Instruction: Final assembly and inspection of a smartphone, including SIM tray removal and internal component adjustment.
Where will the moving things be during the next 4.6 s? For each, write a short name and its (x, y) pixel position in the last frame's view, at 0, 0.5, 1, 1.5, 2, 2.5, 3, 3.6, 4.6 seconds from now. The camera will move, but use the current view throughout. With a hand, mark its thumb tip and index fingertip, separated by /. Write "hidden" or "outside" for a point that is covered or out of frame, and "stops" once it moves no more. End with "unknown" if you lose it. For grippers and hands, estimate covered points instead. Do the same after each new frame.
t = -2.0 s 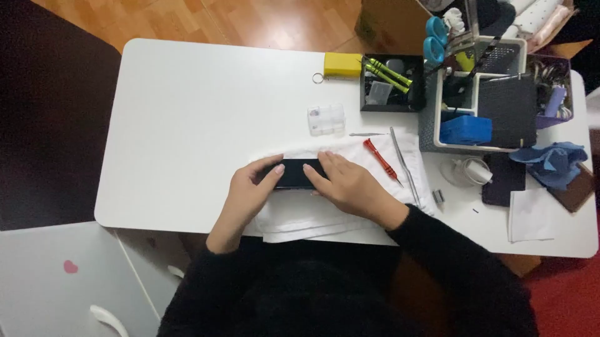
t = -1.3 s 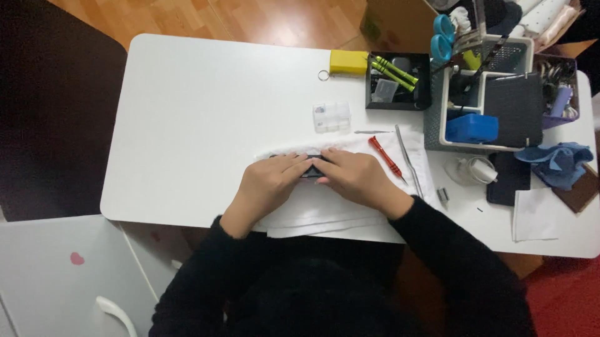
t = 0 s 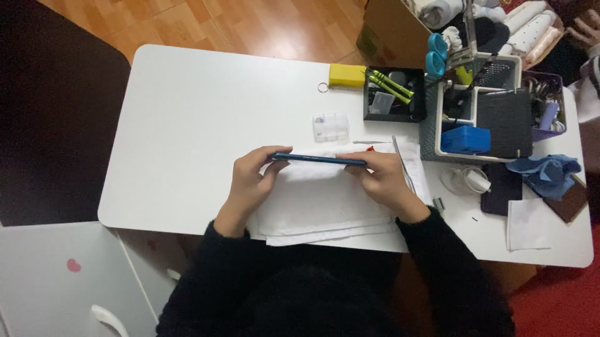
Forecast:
teal smartphone: (319, 159) (320, 157) (319, 156) (312, 159) (311, 161) (320, 163) (353, 176) (373, 226) outside
left hand: (286, 163)/(289, 148) (285, 161)/(286, 148) (284, 159)/(282, 140) (284, 159)/(281, 146) (311, 181)/(302, 144) (301, 164)/(312, 150) (337, 166)/(350, 155) (352, 239)/(383, 215) (525, 232)/(559, 221)
right hand: (347, 165)/(341, 156) (344, 161)/(343, 160) (348, 157)/(351, 138) (327, 167)/(316, 148) (331, 165)/(317, 153) (331, 166)/(322, 155) (347, 193)/(351, 145) (373, 251)/(380, 207) (590, 238)/outside

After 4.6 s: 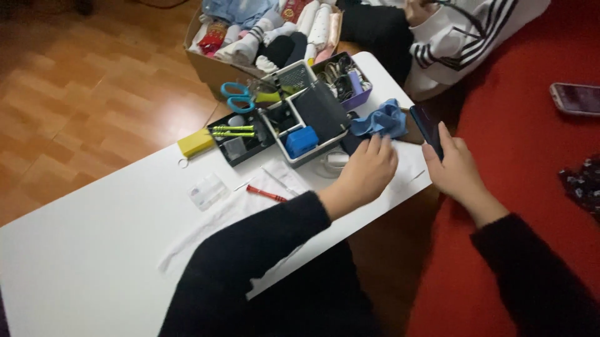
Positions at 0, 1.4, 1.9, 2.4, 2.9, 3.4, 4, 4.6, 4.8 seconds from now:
teal smartphone: (427, 132) (412, 131) (411, 127) (410, 130) (411, 126) (405, 142) (374, 142) (374, 137) (370, 137)
dark navy smartphone: (352, 142) (352, 142) (354, 133) (360, 131) (389, 137) (288, 221) (244, 236) stops
blue cleaning cloth: (382, 121) (423, 170) (414, 177) stops
left hand: (384, 173)/(392, 152) (409, 195)/(423, 182) (377, 167)/(385, 150) (373, 162)/(384, 151) (403, 175)/(422, 173) (319, 276)/(351, 230) (264, 252)/(252, 212) (262, 250)/(247, 212) (263, 249)/(247, 212)
right hand: (426, 147)/(442, 126) (415, 144)/(417, 128) (415, 142)/(414, 136) (414, 143)/(411, 135) (417, 140)/(410, 133) (406, 155)/(414, 133) (373, 157)/(388, 132) (373, 152)/(389, 127) (369, 153)/(383, 129)

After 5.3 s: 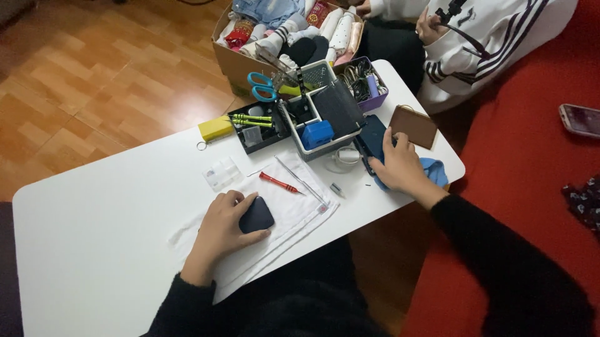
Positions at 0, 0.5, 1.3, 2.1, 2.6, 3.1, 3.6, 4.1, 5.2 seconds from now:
dark navy smartphone: (247, 218) (245, 218) (240, 221) stops
left hand: (266, 232)/(253, 195) (266, 234)/(253, 195) (257, 243)/(236, 191) (235, 243)/(209, 215) (217, 221)/(207, 212) (211, 210)/(202, 212) (209, 209)/(201, 211) (249, 235)/(236, 205) (250, 234)/(237, 204)
right hand: (371, 159)/(388, 131) (367, 158)/(386, 132) (385, 137)/(389, 123) (278, 189)/(288, 181) (276, 185)/(284, 182) (284, 169)/(287, 172) (282, 173)/(295, 173) (284, 171)/(292, 170) (258, 175)/(253, 174)

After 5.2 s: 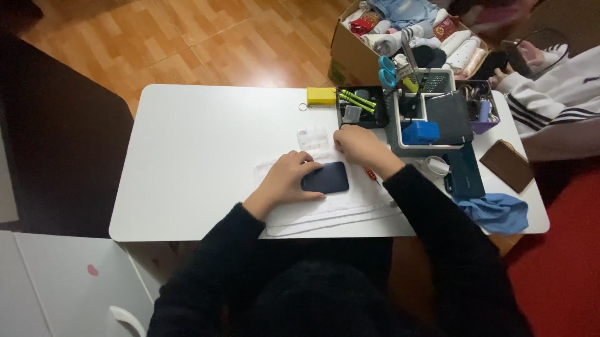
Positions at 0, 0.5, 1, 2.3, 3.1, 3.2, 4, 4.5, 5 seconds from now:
thin metal pin tool: (340, 147) (378, 145) (350, 169) (350, 170) stops
left hand: (323, 196)/(321, 166) (327, 202)/(325, 161) (337, 197)/(330, 161) (338, 197)/(340, 160) stops
right hand: (342, 150)/(338, 148) (382, 137)/(379, 139) (354, 172)/(349, 166) (355, 172)/(350, 169) (351, 176)/(350, 171) stops

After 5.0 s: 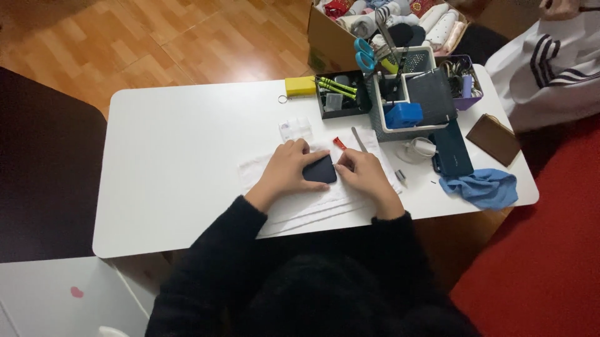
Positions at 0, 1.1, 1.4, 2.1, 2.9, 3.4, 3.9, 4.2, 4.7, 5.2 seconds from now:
dark navy smartphone: (315, 169) (315, 169) (314, 168) (314, 166) (315, 166) (301, 167) (315, 154) (317, 154) (319, 154) (314, 157)
left hand: (328, 188)/(325, 151) (328, 187)/(324, 151) (328, 188)/(325, 151) (327, 184)/(323, 148) (327, 183)/(323, 150) (319, 168)/(317, 153) (304, 159)/(309, 158) stops
right hand: (338, 167)/(338, 164) (339, 169)/(340, 166) (340, 169)/(340, 166) (340, 172)/(339, 170) (341, 173)/(342, 171) (341, 167)/(342, 166) (340, 157)/(334, 153) (337, 156)/(332, 151) (336, 159)/(331, 155) (339, 162)/(338, 144)

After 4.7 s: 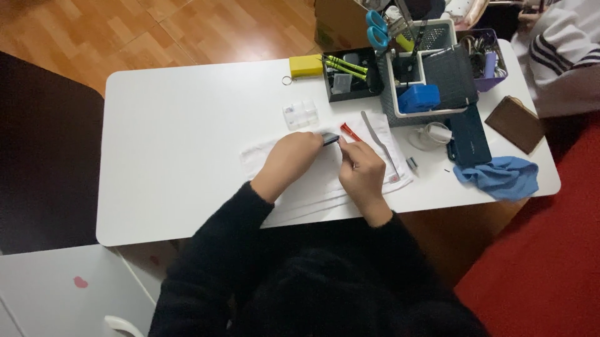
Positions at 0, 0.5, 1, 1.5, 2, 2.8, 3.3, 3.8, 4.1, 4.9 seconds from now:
dark navy smartphone: (324, 140) (319, 143) (322, 143) (321, 144) (321, 145) (320, 145) (306, 155) (322, 144) (323, 146) (283, 156)
left hand: (308, 148)/(311, 148) (307, 151)/(311, 148) (308, 151)/(312, 150) (308, 152)/(310, 152) (308, 151)/(310, 151) (310, 151)/(311, 151) (308, 155)/(314, 145) (313, 150)/(316, 148) (310, 153)/(317, 149) (277, 141)/(290, 145)
right hand: (343, 146)/(338, 142) (345, 149)/(344, 130) (339, 152)/(335, 133) (343, 156)/(337, 136) (343, 153)/(338, 132) (340, 157)/(337, 133) (345, 149)/(340, 131) (340, 158)/(341, 132) (336, 154)/(334, 139) (372, 169)/(399, 128)

